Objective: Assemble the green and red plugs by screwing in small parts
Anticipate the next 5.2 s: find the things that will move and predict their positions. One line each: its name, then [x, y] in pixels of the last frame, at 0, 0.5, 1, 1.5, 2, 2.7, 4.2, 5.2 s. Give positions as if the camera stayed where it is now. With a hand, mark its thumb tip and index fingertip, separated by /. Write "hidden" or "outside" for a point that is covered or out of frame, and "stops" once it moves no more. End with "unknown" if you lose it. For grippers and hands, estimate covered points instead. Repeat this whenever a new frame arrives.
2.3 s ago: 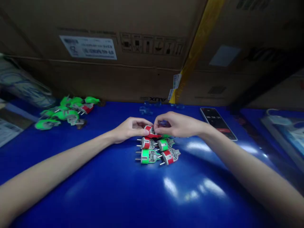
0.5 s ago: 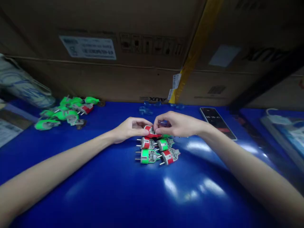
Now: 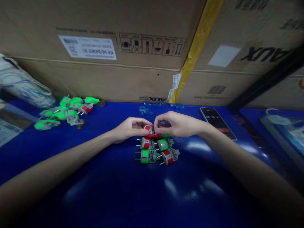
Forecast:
left hand: [150, 133]/[152, 127] [150, 133]/[152, 127] [150, 134]/[152, 127] [149, 135]/[151, 126] [150, 136]/[151, 127] [148, 135]/[149, 128] [152, 131]/[151, 131] [165, 137]/[162, 137]
right hand: [156, 133]/[157, 134] [154, 132]/[156, 133] [156, 132]/[159, 133] [158, 133]/[158, 135] [161, 133]/[161, 135] [167, 130]/[167, 132] [168, 133]/[168, 135] [166, 140]/[171, 140]

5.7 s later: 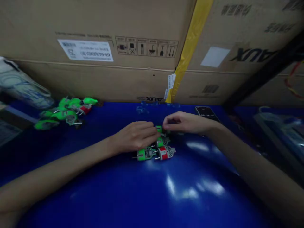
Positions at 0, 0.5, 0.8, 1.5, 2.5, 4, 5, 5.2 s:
left hand: [158, 137]/[155, 138] [160, 137]/[154, 139] [160, 138]/[157, 139] [162, 139]/[160, 140] [162, 139]/[161, 140] [161, 143]/[157, 145] [148, 121]/[151, 120] [143, 121]/[145, 120]
right hand: [162, 131]/[166, 134] [163, 135]/[166, 136] [165, 136]/[166, 137] [165, 137]/[169, 139] [165, 139]/[168, 139] [164, 139]/[164, 138] [184, 129]/[184, 131] [184, 129]/[183, 131]

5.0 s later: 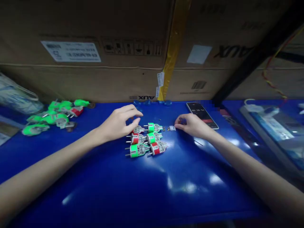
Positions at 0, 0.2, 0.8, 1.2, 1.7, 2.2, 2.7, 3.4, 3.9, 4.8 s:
small red screwdriver: hidden hidden hidden hidden hidden [174, 121] [144, 123] [145, 124] [144, 126] [143, 128]
left hand: [139, 119]/[142, 118] [134, 119]/[137, 118] [129, 120]/[131, 119] [131, 122]/[134, 124] [131, 123]/[134, 124] [133, 131]/[136, 126] [134, 142]/[137, 137] [132, 143]/[136, 137] [133, 143]/[136, 138] [133, 143]/[135, 140]
right hand: [175, 125]/[175, 127] [175, 125]/[175, 127] [175, 126]/[174, 128] [190, 114]/[185, 114] [195, 108]/[192, 110] [163, 107]/[157, 108] [139, 111]/[141, 116] [140, 114]/[143, 117] [141, 118]/[144, 120] [144, 120]/[143, 126]

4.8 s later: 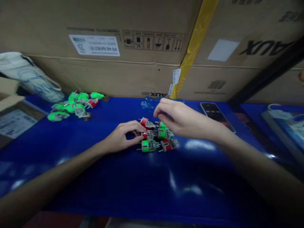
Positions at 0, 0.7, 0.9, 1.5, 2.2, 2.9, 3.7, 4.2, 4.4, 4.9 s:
right hand: [160, 116]/[158, 121] [159, 115]/[156, 117] [160, 124]/[152, 126] [161, 121]/[153, 124] [159, 114]/[157, 116] [162, 122]/[155, 125] [161, 117]/[156, 119] [162, 118]/[155, 119] [159, 114]/[158, 115] [159, 119]/[155, 122]

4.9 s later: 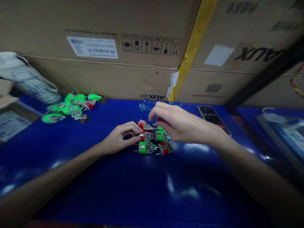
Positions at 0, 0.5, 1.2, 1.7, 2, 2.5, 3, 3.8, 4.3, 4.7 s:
small red screwdriver: [155, 127] [155, 126] [204, 119] [204, 119] [204, 119] [204, 119] [195, 116] [180, 111] [153, 117] [154, 118]
right hand: [157, 122]/[152, 125] [157, 118]/[150, 116] [148, 133]/[151, 134] [147, 132]/[150, 133] [148, 132]/[151, 133] [149, 133]/[150, 134] [179, 128]/[176, 128] [175, 102]/[167, 99] [146, 110]/[146, 113] [147, 110]/[148, 113]

